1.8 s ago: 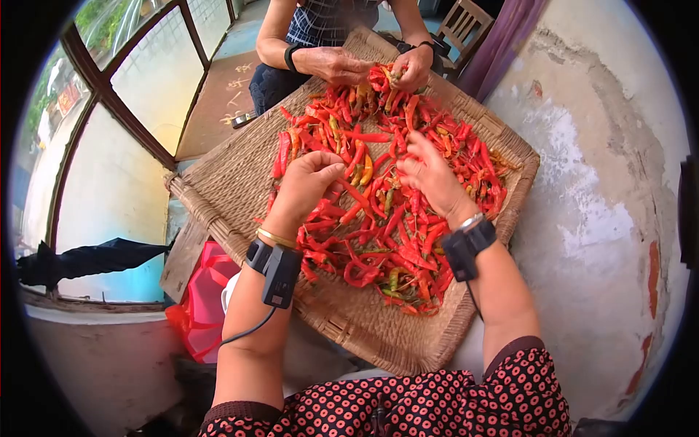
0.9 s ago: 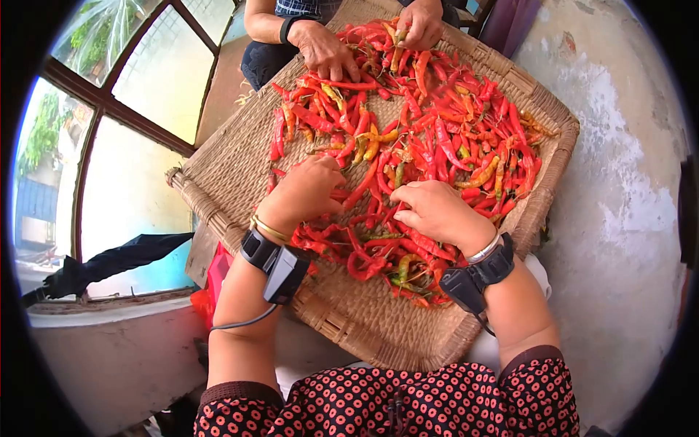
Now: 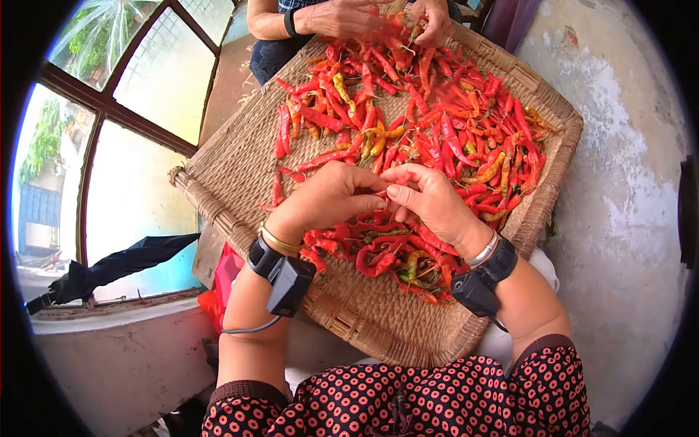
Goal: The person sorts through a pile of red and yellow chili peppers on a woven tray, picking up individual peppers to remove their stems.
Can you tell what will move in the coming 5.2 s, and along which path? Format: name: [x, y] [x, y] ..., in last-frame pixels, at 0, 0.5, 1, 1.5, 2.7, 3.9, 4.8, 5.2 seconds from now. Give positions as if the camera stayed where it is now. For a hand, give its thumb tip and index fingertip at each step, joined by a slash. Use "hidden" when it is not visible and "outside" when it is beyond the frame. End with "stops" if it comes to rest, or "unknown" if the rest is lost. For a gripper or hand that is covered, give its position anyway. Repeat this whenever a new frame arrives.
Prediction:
slender red chili pepper: [382, 193] [381, 174] [352, 141] stops
glossy red chili pepper: hidden hidden [360, 202] [364, 200] [334, 122] hidden hidden hidden
small orange-red chili pepper: hidden hidden hidden hidden [337, 184] [326, 191] stops
left hand: [381, 204]/[386, 193] [367, 191]/[366, 193] [330, 202]/[345, 189] [350, 200]/[339, 206] [317, 118]/[326, 119] [321, 207]/[313, 191] [312, 189]/[314, 186] [311, 188]/[308, 181]
right hand: [388, 189]/[383, 187] [416, 160]/[403, 157] [405, 174]/[392, 171] [387, 198]/[385, 168] [405, 172]/[399, 169] [394, 187]/[390, 188] [389, 196]/[386, 195] [390, 199]/[384, 194]

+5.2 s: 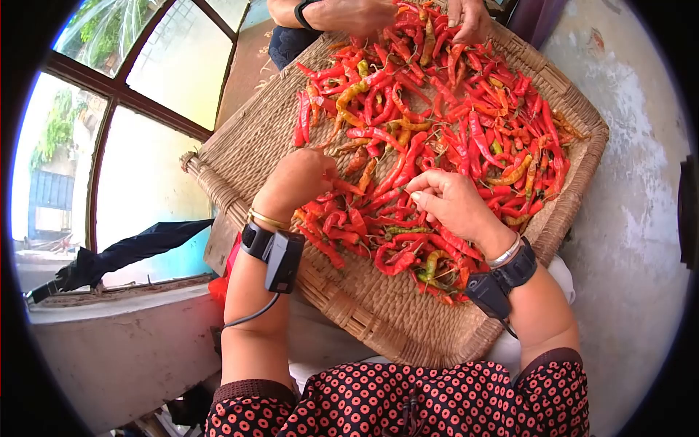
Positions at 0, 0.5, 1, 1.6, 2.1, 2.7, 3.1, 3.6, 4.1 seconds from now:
small orange-red chili pepper: [345, 186] [401, 172] [388, 140] hidden hidden hidden hidden hidden hidden
long orange-red chili pepper: hidden hidden hidden [406, 180] [414, 151] stops
thin curved red chili pepper: hidden hidden hidden hidden [390, 212] [334, 119] [332, 138] stops
pinkish-red chili pepper: hidden hidden hidden hidden hidden [338, 183] [326, 168] [336, 180] [328, 171]
left hand: [332, 180]/[328, 173] [389, 183]/[389, 165] [377, 156]/[371, 146] [400, 201]/[392, 188] [390, 180]/[386, 170] [343, 138]/[337, 137] [355, 235]/[355, 220] [330, 170]/[329, 172] [348, 218]/[343, 200]
right hand: [414, 197]/[409, 191] [417, 189]/[416, 187] [426, 179]/[421, 175] [417, 190]/[413, 183] [414, 211]/[410, 198] [417, 182]/[414, 181] [427, 238]/[421, 219] [433, 249]/[443, 236] [456, 234]/[467, 225]

